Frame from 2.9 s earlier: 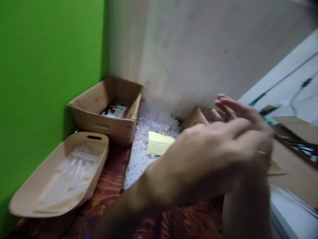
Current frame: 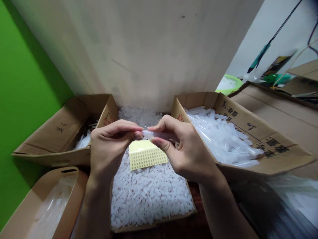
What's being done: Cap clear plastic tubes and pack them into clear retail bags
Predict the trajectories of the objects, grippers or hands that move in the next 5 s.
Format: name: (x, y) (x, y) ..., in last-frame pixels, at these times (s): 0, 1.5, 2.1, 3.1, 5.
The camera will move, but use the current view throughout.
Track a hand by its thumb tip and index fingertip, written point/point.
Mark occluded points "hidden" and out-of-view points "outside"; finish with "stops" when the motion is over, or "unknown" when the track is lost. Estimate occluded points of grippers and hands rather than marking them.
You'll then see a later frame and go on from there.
yellow sticker sheet: (147, 155) (147, 155) (147, 155) (147, 155) (153, 133)
clear plastic tube: (160, 136) (163, 126) (160, 129) (158, 128) hidden
small white plastic cap: (144, 133) (148, 125) (145, 126) (145, 130) hidden
left hand: (145, 132)/(142, 130) (147, 130)/(148, 124) (150, 129)/(142, 126) (149, 127)/(147, 139) (148, 127)/(152, 118)
right hand: (153, 139)/(152, 138) (156, 127)/(152, 123) (151, 125)/(153, 126) (152, 124)/(157, 131) unknown

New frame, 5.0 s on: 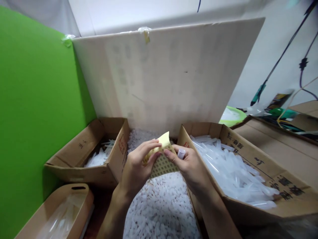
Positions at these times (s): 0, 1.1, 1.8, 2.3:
yellow sticker sheet: (161, 158) (161, 160) (160, 163) (159, 164)
left hand: (160, 152)/(164, 145) (159, 155)/(161, 157) (159, 155)/(160, 158) (158, 155)/(159, 159)

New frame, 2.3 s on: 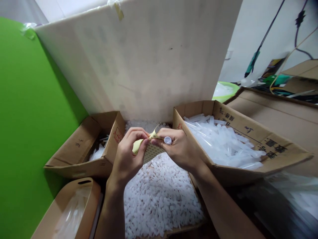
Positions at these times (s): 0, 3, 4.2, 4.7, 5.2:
yellow sticker sheet: (151, 147) (147, 165) (149, 195) stops
small white plastic cap: hidden hidden hidden (124, 135) (139, 130)
left hand: (148, 139)/(149, 142) (153, 159)/(155, 154) (161, 151)/(163, 156) (120, 134)/(123, 129) (139, 130)/(138, 128)
right hand: (149, 139)/(157, 149) (196, 121)/(189, 122) unknown

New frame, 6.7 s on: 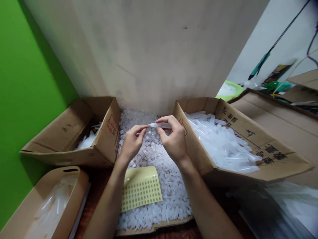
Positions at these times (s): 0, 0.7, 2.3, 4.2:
yellow sticker sheet: (141, 188) (141, 188) (142, 190) (141, 133)
clear plastic tube: (162, 125) (155, 128) (171, 125) hidden
small white plastic cap: (150, 125) (144, 127) (156, 127) hidden
left hand: (147, 131)/(151, 129) (155, 133)/(150, 119) (150, 176)/(145, 163) (139, 128)/(138, 124)
right hand: (157, 127)/(155, 125) (158, 118)/(159, 127) (160, 118)/(165, 124) unknown

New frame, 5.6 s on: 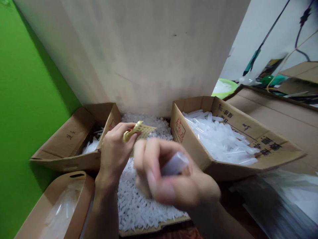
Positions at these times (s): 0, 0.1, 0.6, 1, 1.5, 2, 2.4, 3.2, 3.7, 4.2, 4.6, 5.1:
yellow sticker sheet: (140, 131) (138, 135) (146, 143) (146, 143) (145, 142) (148, 143) (149, 142) (150, 143) (150, 149) (148, 142) (145, 144) (146, 145)
clear plastic tube: hidden (173, 141) (172, 138) (171, 141) (171, 141) (171, 142) (172, 141) (170, 139) (173, 136) (173, 135) (162, 140) (161, 141)
left hand: (137, 131)/(139, 127) (136, 131)/(139, 125) (144, 135)/(147, 128) (143, 133)/(146, 132) (143, 133)/(146, 134) (144, 133)/(147, 134) (145, 132)/(148, 132) (143, 133)/(146, 135) (145, 134)/(147, 134) (144, 133)/(145, 134) (155, 141)/(157, 142) (157, 141)/(158, 143)

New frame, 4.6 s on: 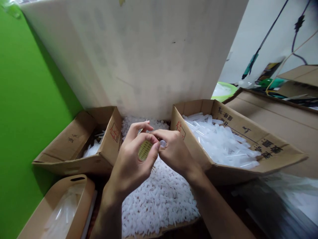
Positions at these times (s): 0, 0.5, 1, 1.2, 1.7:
left hand: (156, 144)/(158, 145) (157, 144)/(159, 146) (158, 143)/(158, 144) (156, 144)/(152, 127) (151, 146)/(148, 133)
right hand: (154, 142)/(150, 147) (153, 143)/(155, 148) (153, 144)/(154, 149) (152, 142)/(146, 144) (163, 133)/(151, 129)

